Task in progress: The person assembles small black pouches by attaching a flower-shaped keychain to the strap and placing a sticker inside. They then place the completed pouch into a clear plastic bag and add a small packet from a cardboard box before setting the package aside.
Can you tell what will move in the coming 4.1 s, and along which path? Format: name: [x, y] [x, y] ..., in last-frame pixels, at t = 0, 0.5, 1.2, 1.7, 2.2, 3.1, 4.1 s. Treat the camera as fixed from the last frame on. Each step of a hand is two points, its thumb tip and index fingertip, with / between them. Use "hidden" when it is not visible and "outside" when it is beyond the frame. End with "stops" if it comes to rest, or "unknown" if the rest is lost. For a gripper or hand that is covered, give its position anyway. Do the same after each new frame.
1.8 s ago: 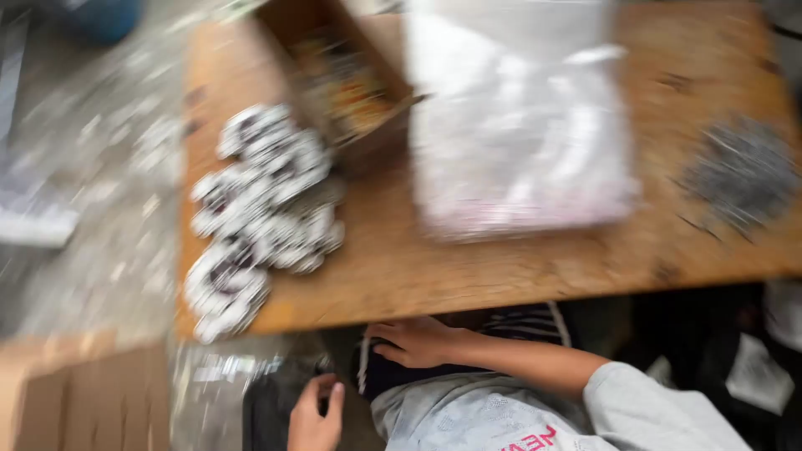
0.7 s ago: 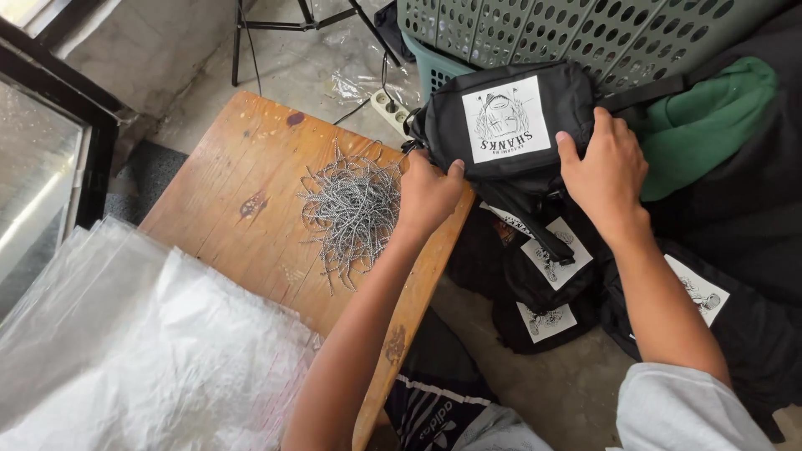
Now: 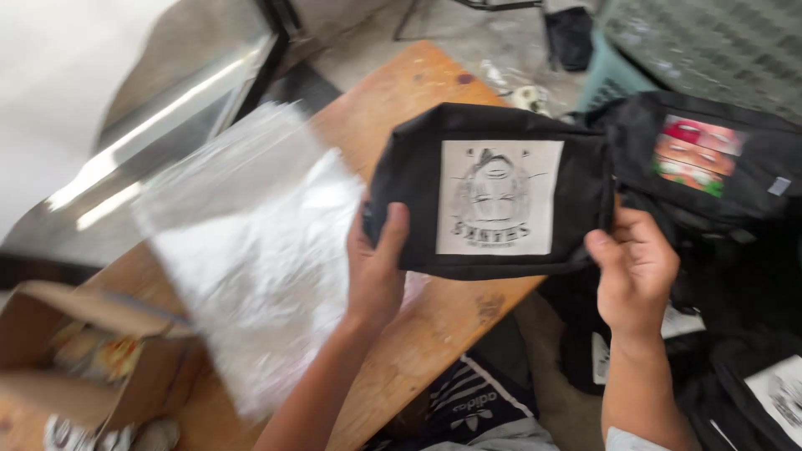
black pouch with white Shanks patch: [495, 194] [186, 282] [252, 308] [256, 310] [270, 253] [253, 233] [277, 255]
left hand: [400, 208]/[400, 184] [137, 326]/[142, 299] [200, 316]/[213, 295] [175, 323]/[197, 319] [226, 322]/[213, 299] [216, 310]/[232, 306] [307, 335]/[313, 331]
right hand: [596, 232]/[603, 216] [277, 317]/[318, 324] [237, 245]/[243, 220] [251, 223]/[261, 232] [281, 167]/[286, 182] [260, 183]/[252, 166] [458, 124]/[469, 129]

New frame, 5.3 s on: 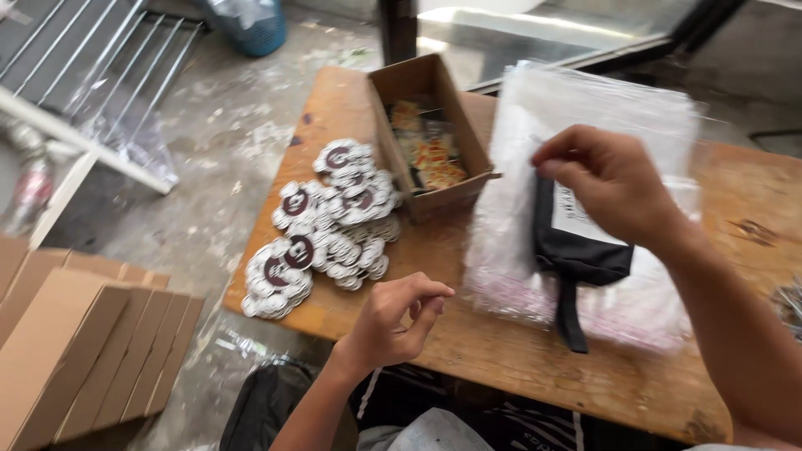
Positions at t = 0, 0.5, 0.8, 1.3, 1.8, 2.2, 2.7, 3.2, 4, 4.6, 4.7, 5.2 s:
black pouch with white Shanks patch: [584, 225] [584, 225] [584, 225] [584, 225] [584, 225] [584, 225] [584, 225] [584, 225] [584, 225] [601, 201] [603, 200] [607, 198]
flower-shaped tag: [298, 252] [298, 252] [294, 256] [380, 258] [607, 200] [599, 231] [599, 234] [613, 236] [611, 249] [630, 321] [618, 326] [602, 317]
black and white string: hidden hidden hidden hidden hidden [633, 229] [624, 234] [629, 234] [640, 248] [605, 278] [595, 279] [587, 275]
left hand: [442, 301]/[450, 298] [349, 339]/[357, 336] [339, 350]/[346, 347] [347, 301]/[357, 263] [588, 219]/[600, 218] [591, 239]/[600, 236] [584, 243]/[594, 237] [580, 242]/[597, 232] [582, 247]/[600, 239] [579, 273]/[596, 277] [585, 275]/[592, 276] [579, 268]/[564, 282]
right hand: [546, 165]/[539, 161] [334, 259]/[341, 235] [307, 279]/[281, 224] [387, 289]/[377, 216] [646, 203]/[659, 171] [647, 228]/[651, 219] [623, 239]/[621, 243] [621, 244]/[621, 221] [665, 226]/[649, 222] [616, 288]/[614, 291] [606, 285]/[609, 288] [591, 277]/[599, 284]

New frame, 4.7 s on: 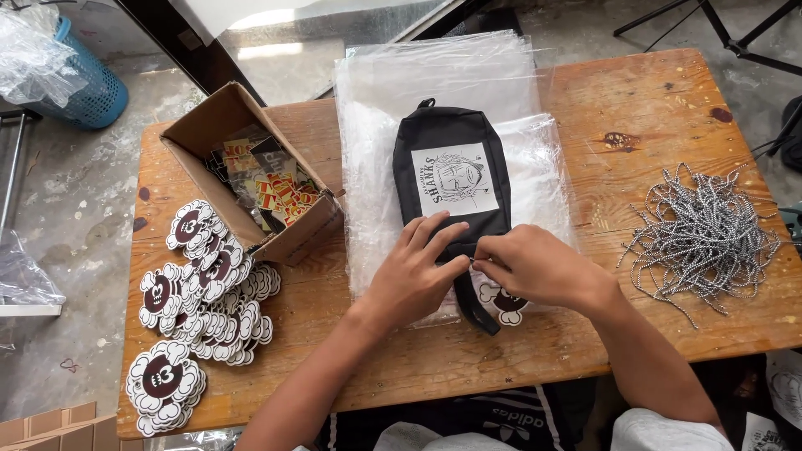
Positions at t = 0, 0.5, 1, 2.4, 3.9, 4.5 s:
flower-shaped tag: [508, 301] [491, 297] [486, 281] [464, 278] stops
black and white string: [472, 262] [466, 260] [458, 256] [448, 248] [447, 239] [444, 243]
left hand: [459, 264]/[465, 263] [454, 257]/[448, 274] [438, 249]/[439, 256] [446, 244]/[443, 246] stops
right hand: [484, 264]/[488, 266] [471, 260]/[478, 265] [474, 248]/[466, 253] [456, 237]/[454, 239] [452, 231]/[443, 235] [447, 241]/[438, 237]

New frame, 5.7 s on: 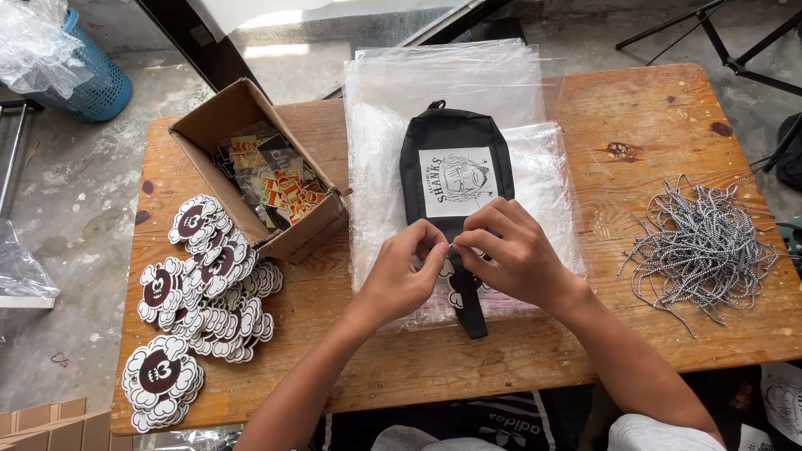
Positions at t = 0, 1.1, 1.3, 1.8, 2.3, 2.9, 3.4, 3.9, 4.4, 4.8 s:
flower-shaped tag: [464, 278] [468, 274] [468, 273] [460, 276] [465, 274] [465, 270] [468, 268] [469, 265] [484, 260] [465, 225]
left hand: [446, 244]/[447, 249] [455, 245]/[459, 243] [451, 246]/[453, 245] [448, 248]/[452, 253] [451, 250]/[455, 248] [444, 244]/[449, 246] [451, 242]/[456, 248] [453, 246]/[452, 247] [442, 245]/[444, 245] [422, 232]/[392, 198]
right hand: [458, 240]/[462, 247] [465, 238]/[460, 247] [464, 233]/[458, 249] [458, 244]/[458, 252] [460, 243]/[457, 247] [456, 247]/[456, 248] [463, 244]/[463, 246] [465, 242]/[467, 247] [484, 245]/[482, 238] [476, 176]/[491, 150]

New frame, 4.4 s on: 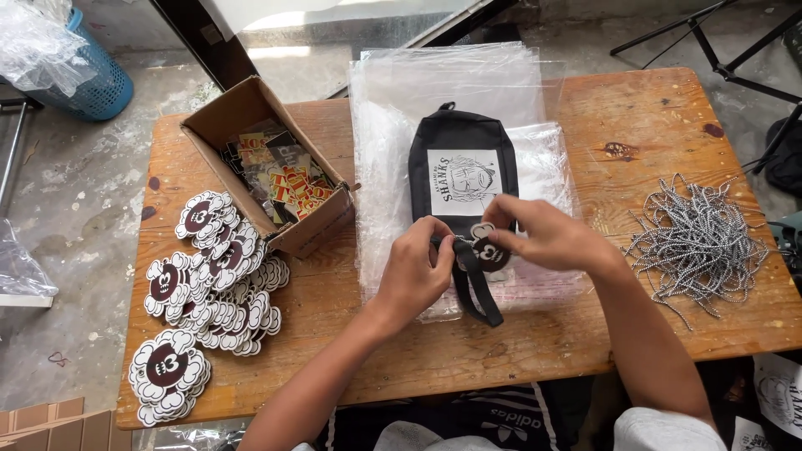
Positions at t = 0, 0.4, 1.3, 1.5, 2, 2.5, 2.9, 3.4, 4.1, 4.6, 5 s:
black pouch with white Shanks patch: [464, 182] [462, 187] [512, 196] [528, 215] [573, 269] [578, 297] [573, 361] [556, 289] [523, 171] [514, 169] [506, 179]
flower-shaped tag: [490, 251] [471, 217] [507, 226] [535, 251] [591, 296] [599, 325] [621, 398] [572, 311] [527, 178] [522, 182] [511, 204]
black and white string: [466, 241] [454, 242] [502, 261] [535, 291] [608, 331] [624, 360] [670, 444] [590, 345] hidden hidden hidden
clear plastic bag: [467, 220] [467, 220] [467, 220] [467, 220] [467, 220] [466, 223] [481, 220] [492, 224] [488, 224] [479, 217] [478, 219]
left hand: [448, 237]/[450, 237] [430, 223]/[400, 191] [478, 215]/[443, 212] [521, 238]/[495, 241] [524, 258]/[509, 291] [449, 275]/[447, 263] [465, 235]/[454, 240] [498, 260]/[489, 256] [508, 268]/[503, 265] [442, 313]/[452, 291] [412, 303]/[409, 292]
right hand: [489, 237]/[487, 231] [481, 171]/[494, 146] [575, 186]/[571, 190] [619, 217]/[602, 216] [610, 311]/[615, 295] [638, 341]/[626, 313] [676, 403]/[625, 359] [601, 328]/[593, 319] [534, 210]/[531, 187] [558, 221]/[553, 229] [543, 254]/[563, 240]

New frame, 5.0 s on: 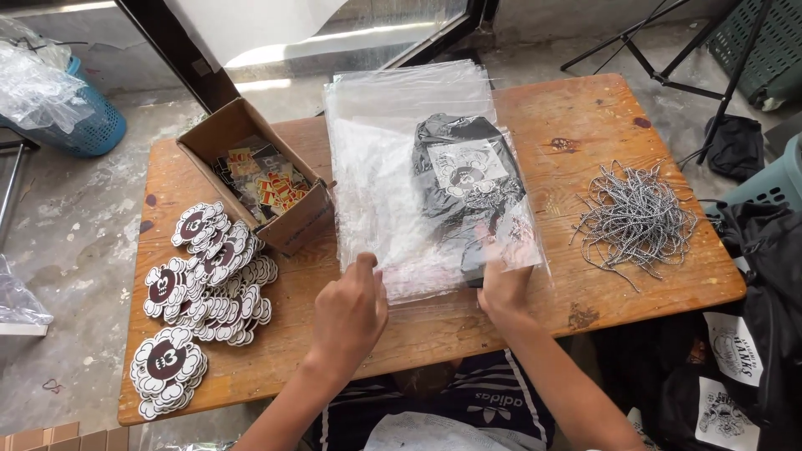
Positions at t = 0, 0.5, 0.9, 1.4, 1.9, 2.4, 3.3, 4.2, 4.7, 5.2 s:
narrow black sticker with lettering: hidden hidden hidden hidden hidden hidden hidden [270, 144] [485, 222] [462, 286]
left hand: [379, 280]/[376, 270] [411, 306]/[383, 281] [458, 225]/[432, 177] [432, 221]/[423, 184] [302, 211]/[298, 199] [280, 218]/[283, 218] [286, 221]/[288, 221] [335, 238]/[335, 228] [428, 304]/[423, 261] [446, 244]/[440, 245]
right hand: [496, 234]/[514, 223] [529, 324]/[540, 305] [453, 219]/[467, 171] [449, 221]/[461, 176] [247, 155]/[250, 151] [230, 165]/[221, 160] [237, 173]/[233, 172] [275, 117]/[255, 102] [519, 227]/[514, 223] [486, 323]/[484, 284]

